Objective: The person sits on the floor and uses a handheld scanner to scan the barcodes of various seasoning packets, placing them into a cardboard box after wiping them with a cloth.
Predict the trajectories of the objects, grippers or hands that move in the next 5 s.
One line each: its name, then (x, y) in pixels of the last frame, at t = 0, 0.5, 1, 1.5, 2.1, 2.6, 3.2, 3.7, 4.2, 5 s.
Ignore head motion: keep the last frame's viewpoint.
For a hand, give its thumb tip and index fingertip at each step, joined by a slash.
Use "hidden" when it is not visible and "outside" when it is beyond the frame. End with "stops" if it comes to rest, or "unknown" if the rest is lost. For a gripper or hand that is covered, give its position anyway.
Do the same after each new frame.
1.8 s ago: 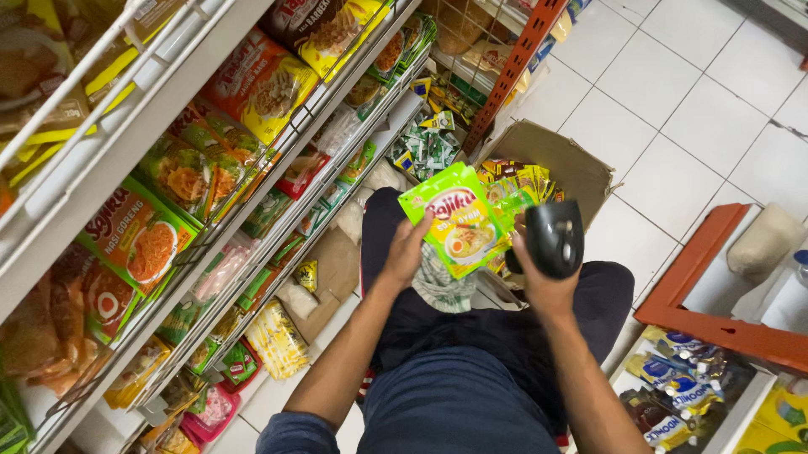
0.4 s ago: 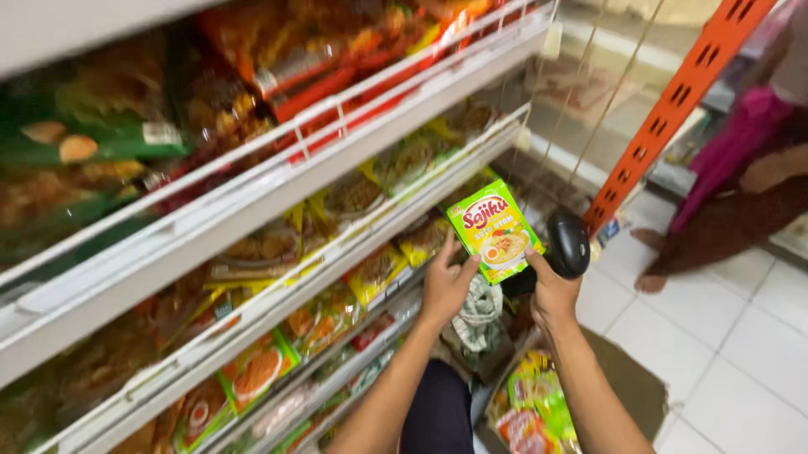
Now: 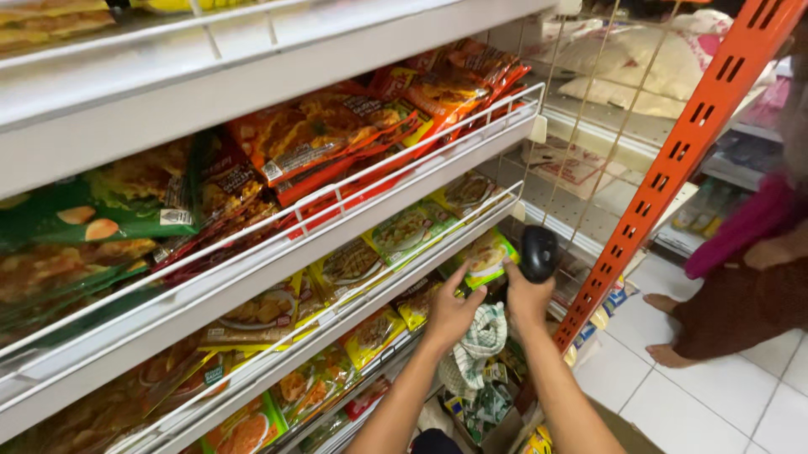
black handheld barcode scanner: (537, 253) (509, 243) (580, 434) outside outside outside outside outside outside outside
green and white checked cloth: (477, 343) (492, 353) outside outside outside outside outside outside outside outside
left hand: (484, 292)/(469, 260) (492, 304)/(486, 281) (518, 409)/(524, 408) outside outside outside outside outside outside outside
right hand: (509, 260)/(527, 263) (504, 256)/(516, 241) (554, 440)/(561, 421) outside outside outside outside outside outside outside

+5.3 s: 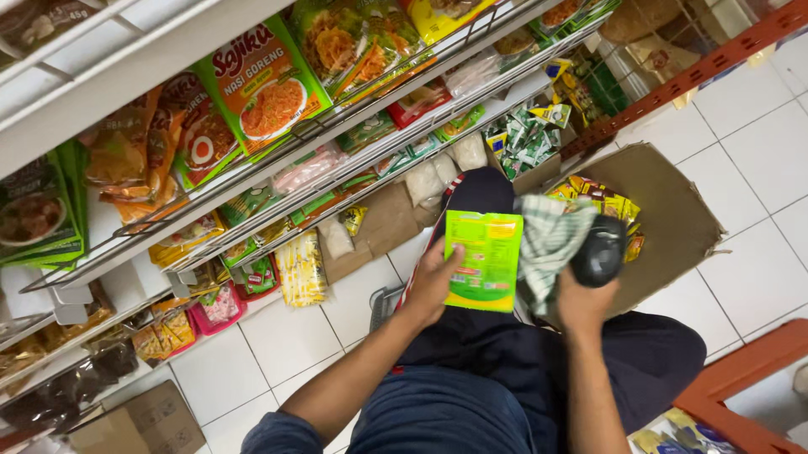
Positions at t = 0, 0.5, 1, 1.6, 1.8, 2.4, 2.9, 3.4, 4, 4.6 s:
black handheld barcode scanner: (598, 251) (557, 251) (573, 263) (497, 293) (502, 292) (606, 285) (587, 267) (611, 266) (717, 148) outside
green and white checked cloth: (549, 242) (508, 215) (464, 290) (457, 274) (460, 279) (465, 234) (472, 229) (506, 190) (517, 172) (543, 132)
green Sajiku Soto Ayam packet: (481, 261) (504, 271) (472, 229) (487, 221) (488, 224) (557, 257) (529, 236) (555, 219) (655, 68) outside
left hand: (465, 247)/(475, 236) (480, 258)/(493, 249) (453, 229)/(464, 225) (463, 230)/(477, 227) (465, 231)/(479, 229) (473, 237)/(478, 220) (508, 257)/(504, 251) (525, 241)/(528, 231) (608, 126)/(606, 72) (638, 67)/outside
right hand: (562, 261)/(576, 248) (514, 271)/(524, 246) (545, 268)/(542, 261) (477, 313)/(487, 296) (481, 306)/(494, 292) (559, 284)/(570, 257) (540, 279)/(562, 246) (560, 259)/(589, 238) (660, 136)/(688, 125) outside

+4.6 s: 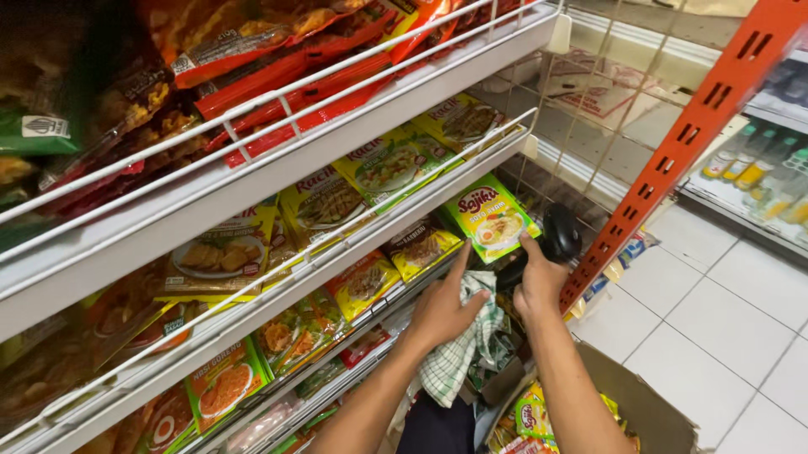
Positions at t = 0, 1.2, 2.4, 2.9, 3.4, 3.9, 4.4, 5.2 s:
black handheld barcode scanner: (559, 236) (560, 320) (547, 417) (580, 426) (591, 425) (586, 423) (603, 416) outside
green and white checked cloth: (462, 340) (511, 376) stops
green Sajiku Soto Ayam packet: (491, 217) (476, 195) stops
pair of green Sajiku Soto Ayam packets: (540, 402) (540, 402) (540, 402) (540, 402) (540, 402) (539, 404) (563, 392) (576, 449)
left hand: (486, 294)/(461, 238) (533, 341)/(529, 298) (502, 392)/(509, 373) (552, 433)/(554, 430) (540, 444)/(548, 420) (537, 440)/(541, 426) (560, 408)/(557, 391) (554, 449)/(554, 434)
right hand: (523, 235)/(540, 228) (534, 330)/(543, 316) (528, 426)/(533, 432) (569, 441)/(574, 445) (584, 442)/(593, 447) (584, 441)/(590, 440) (591, 427)/(600, 429) outside/(619, 453)

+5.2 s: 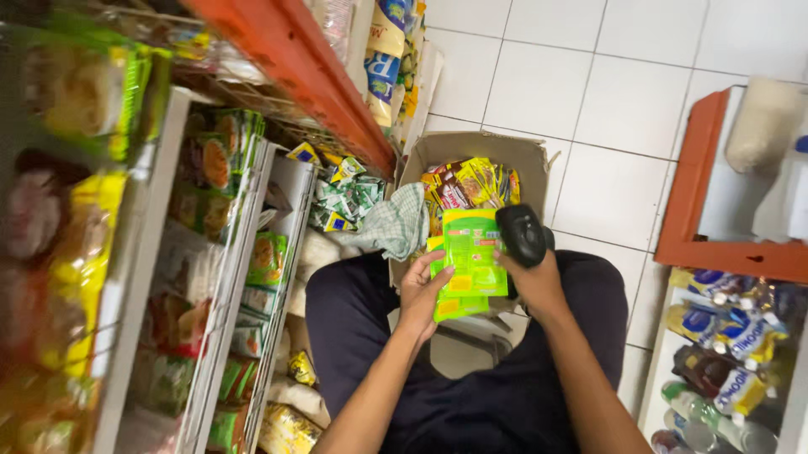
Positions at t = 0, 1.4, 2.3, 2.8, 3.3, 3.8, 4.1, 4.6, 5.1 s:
black handheld barcode scanner: (521, 236) (527, 362) (505, 355) (500, 352) (474, 360) (501, 333) (510, 304) (502, 300) (475, 294)
pair of green Sajiku Soto Ayam packets: (468, 261) (461, 400) (429, 382) (419, 376) (401, 358) (402, 361) (468, 390) (437, 357) (398, 358)
left hand: (451, 275)/(448, 258) (455, 371)/(431, 317) (428, 367)/(398, 315) (418, 358)/(382, 308) (408, 345)/(368, 301) (408, 349)/(362, 320) (437, 392)/(456, 397) (391, 340)/(404, 316) (377, 347)/(379, 332)
right hand: (496, 258)/(503, 241) (500, 380)/(510, 362) (482, 383)/(483, 372) (476, 379)/(474, 365) (459, 393)/(464, 373) (487, 351)/(478, 331) (511, 318)/(484, 321) (472, 341)/(469, 299) (443, 328)/(450, 297)

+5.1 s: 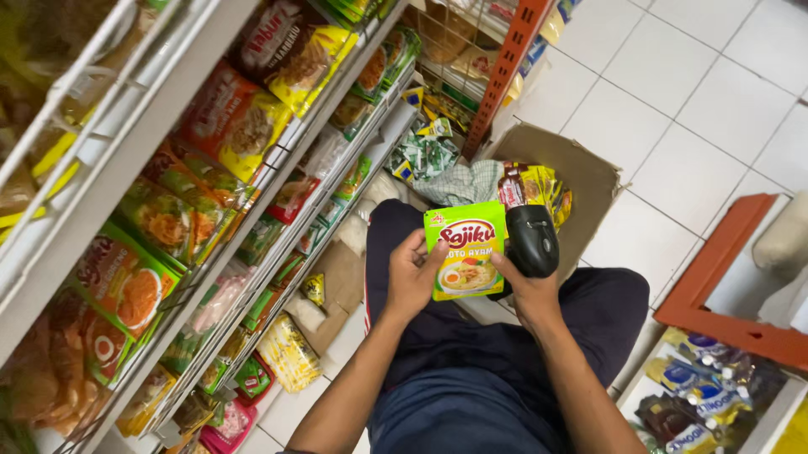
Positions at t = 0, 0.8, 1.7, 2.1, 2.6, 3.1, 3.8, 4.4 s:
black handheld barcode scanner: (532, 241) (509, 151) outside outside (492, 84) (529, 267) (508, 244) (518, 222)
pair of green Sajiku Soto Ayam packets: (466, 251) (406, 132) outside outside outside stops
left hand: (444, 244)/(448, 236) (399, 161)/(368, 119) (372, 61)/(369, 41) (367, 34)/(366, 15) (456, 108)/(458, 75) (464, 261)/(471, 249) (482, 233)/(492, 218) (489, 225)/(494, 214)
right hand: (493, 260)/(507, 240) (460, 166)/(480, 145) (433, 7)/(448, 6) (410, 8)/(424, 6) (461, 96)/(473, 81) (512, 268)/(511, 270) (495, 246)/(498, 247) (505, 222)/(510, 224)

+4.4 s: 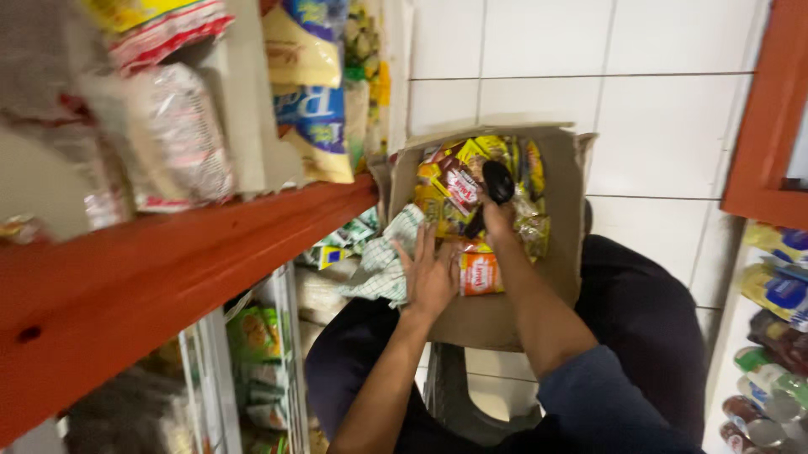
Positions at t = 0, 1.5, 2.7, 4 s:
black handheld barcode scanner: (496, 184) (542, 434) outside (533, 448)
brown and yellow Taburi packets: (462, 180) outside outside outside
left hand: (452, 264)/(452, 243) outside/(420, 453) (408, 348)/(398, 332) (398, 341)/(398, 327)
right hand: (480, 194)/(487, 189) outside/(512, 419) outside/(510, 446) outside/(495, 432)

